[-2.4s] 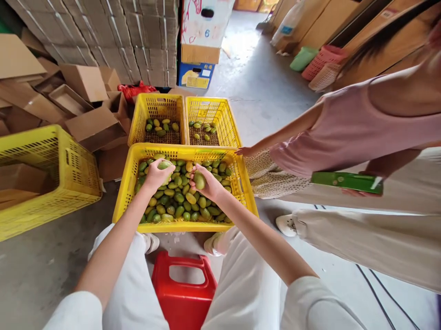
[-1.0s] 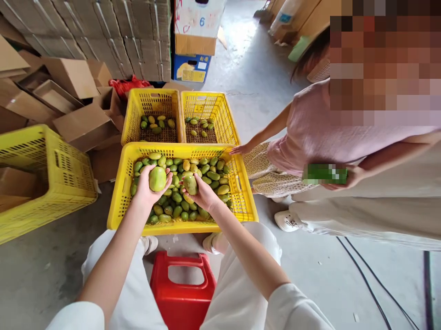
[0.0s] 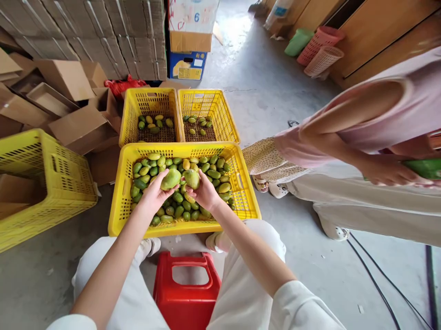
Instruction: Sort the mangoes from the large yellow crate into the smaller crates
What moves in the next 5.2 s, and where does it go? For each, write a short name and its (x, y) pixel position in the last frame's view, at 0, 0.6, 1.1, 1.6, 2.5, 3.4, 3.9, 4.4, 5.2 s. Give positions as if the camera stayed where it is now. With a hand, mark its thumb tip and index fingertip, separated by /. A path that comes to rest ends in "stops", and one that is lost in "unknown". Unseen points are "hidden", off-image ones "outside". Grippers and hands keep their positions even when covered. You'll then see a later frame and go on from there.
small darker green mango: (192, 179) (192, 181) (204, 183) (202, 186) (196, 183) (202, 177) (205, 178) (205, 176) (201, 180)
left hand: (173, 169)/(169, 171) (164, 168)/(162, 170) (167, 158)/(169, 165) (163, 169)/(171, 168) (163, 166)/(172, 170) (165, 163)/(166, 167) (161, 162)/(165, 167) (162, 165)/(170, 165) (164, 160)/(171, 167)
right hand: (191, 165)/(188, 174) (194, 175)/(195, 170) (198, 166)/(199, 169) (204, 171)/(199, 172) (196, 171)/(192, 171) (204, 162)/(201, 166) (201, 163)/(203, 168) (203, 162)/(200, 165) (202, 164)/(205, 171)

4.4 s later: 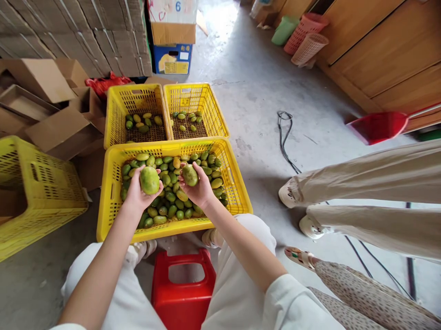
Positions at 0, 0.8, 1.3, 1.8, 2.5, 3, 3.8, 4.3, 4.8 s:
large light green mango: (150, 180) (154, 180) (146, 178) (152, 179) (144, 179) (145, 172) (143, 171) (148, 171) (138, 172)
small darker green mango: (190, 175) (187, 179) (193, 179) (189, 181) (180, 180) (178, 185) (182, 185) (183, 187) (189, 184)
left hand: (146, 167)/(154, 166) (147, 162)/(155, 168) (139, 165)/(144, 168) (153, 170)/(151, 165) (140, 166)/(149, 162) (145, 163)/(143, 161) (134, 161)/(145, 160) (147, 163)/(142, 164) (138, 167)/(138, 168)
right hand: (187, 161)/(184, 164) (187, 163)/(191, 169) (190, 163)/(191, 166) (186, 166)/(185, 170) (178, 168)/(174, 177) (173, 173)/(179, 174) (174, 169)/(178, 175) (174, 176)/(181, 177) (179, 172)/(188, 173)

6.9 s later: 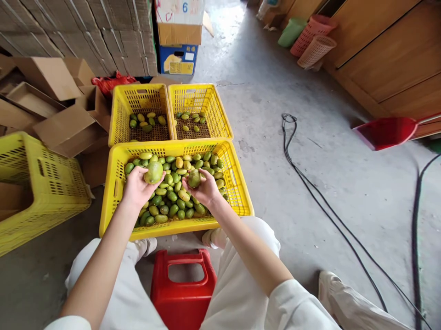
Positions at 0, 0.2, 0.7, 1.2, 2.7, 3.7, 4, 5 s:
small darker green mango: (194, 179) (193, 177) (193, 178) (192, 178) (198, 166) (196, 176) (191, 176) (190, 176)
left hand: (150, 169)/(148, 162) (147, 164)/(148, 161) (147, 157)/(151, 161) (157, 162)/(153, 166) (141, 162)/(144, 164) (150, 162)/(150, 161) (157, 167)/(156, 163) (155, 167)/(158, 163)
right hand: (196, 169)/(190, 169) (194, 169)/(186, 171) (193, 161)/(196, 168) (192, 168)/(192, 164) (199, 159)/(204, 167) (196, 167)/(196, 168) (189, 169)/(192, 168) (185, 167)/(189, 170)

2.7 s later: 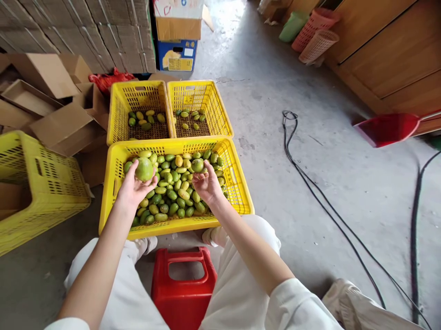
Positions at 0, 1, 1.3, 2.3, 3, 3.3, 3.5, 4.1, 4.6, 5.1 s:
large light green mango: (145, 169) (150, 169) (157, 172) (159, 173) (152, 173) (153, 171) (156, 170) (155, 173) (155, 173) (154, 178)
small darker green mango: (198, 165) (196, 174) (191, 175) (189, 175) (198, 169) (196, 170) (196, 169) (195, 170) (194, 170) (196, 174)
left hand: (139, 161)/(142, 163) (149, 161)/(148, 160) (156, 166)/(155, 162) (153, 166)/(157, 162) (153, 163)/(155, 164) (148, 162)/(155, 163) (150, 161)/(157, 160) (161, 165)/(155, 163) (153, 165)/(154, 164) (159, 167)/(153, 165)
right hand: (198, 157)/(203, 166) (196, 165)/(195, 167) (188, 167)/(191, 167) (185, 165)/(188, 168) (197, 154)/(194, 166) (200, 162)/(194, 165) (199, 161)/(192, 166) (195, 159)/(188, 167) (198, 162)/(193, 162) (191, 159)/(192, 167)

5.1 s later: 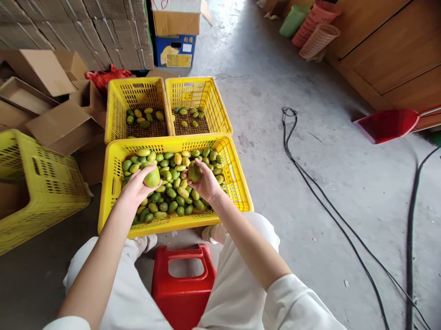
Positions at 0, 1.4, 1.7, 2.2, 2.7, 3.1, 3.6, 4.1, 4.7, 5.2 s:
left hand: (157, 165)/(151, 163) (157, 161)/(149, 163) (154, 160)/(147, 162) (145, 157)/(153, 160) (148, 163)/(149, 163) (146, 159)/(155, 161) (146, 164)/(153, 164) (146, 159)/(148, 162) (154, 171)/(152, 172) (140, 156)/(153, 154)
right hand: (189, 157)/(190, 165) (185, 163)/(190, 162) (185, 162)/(190, 164) (184, 166)/(192, 164) (189, 164)/(191, 162) (194, 160)/(186, 164) (198, 163)/(187, 163) (196, 158)/(196, 165) (197, 167)/(195, 168) (202, 162)/(197, 150)

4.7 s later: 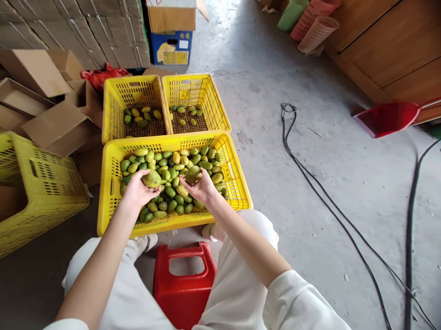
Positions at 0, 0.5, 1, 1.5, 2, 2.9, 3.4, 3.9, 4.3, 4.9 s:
large light green mango: (152, 179) (143, 173) (147, 174) (148, 177) (155, 181) (157, 175) (154, 174) (157, 173) (160, 171) (153, 174)
small darker green mango: (193, 175) (198, 169) (200, 170) (193, 173) (193, 166) (187, 171) (187, 171) (186, 176) (190, 177) (188, 179)
left hand: (151, 171)/(149, 172) (136, 156)/(149, 154) (138, 158)/(147, 159) (139, 164)/(152, 163) (164, 168)/(157, 168) (162, 165)/(160, 163) (156, 157)/(158, 163) (155, 167)/(158, 162) (162, 167)/(156, 163) (155, 163)/(153, 163)
right hand: (195, 166)/(193, 167) (199, 161)/(194, 148) (199, 153)/(192, 155) (194, 164)/(186, 161) (191, 155)/(187, 161) (180, 157)/(182, 161) (185, 154)/(184, 162) (179, 170)/(189, 166) (184, 161)/(188, 165) (180, 165)/(185, 165)

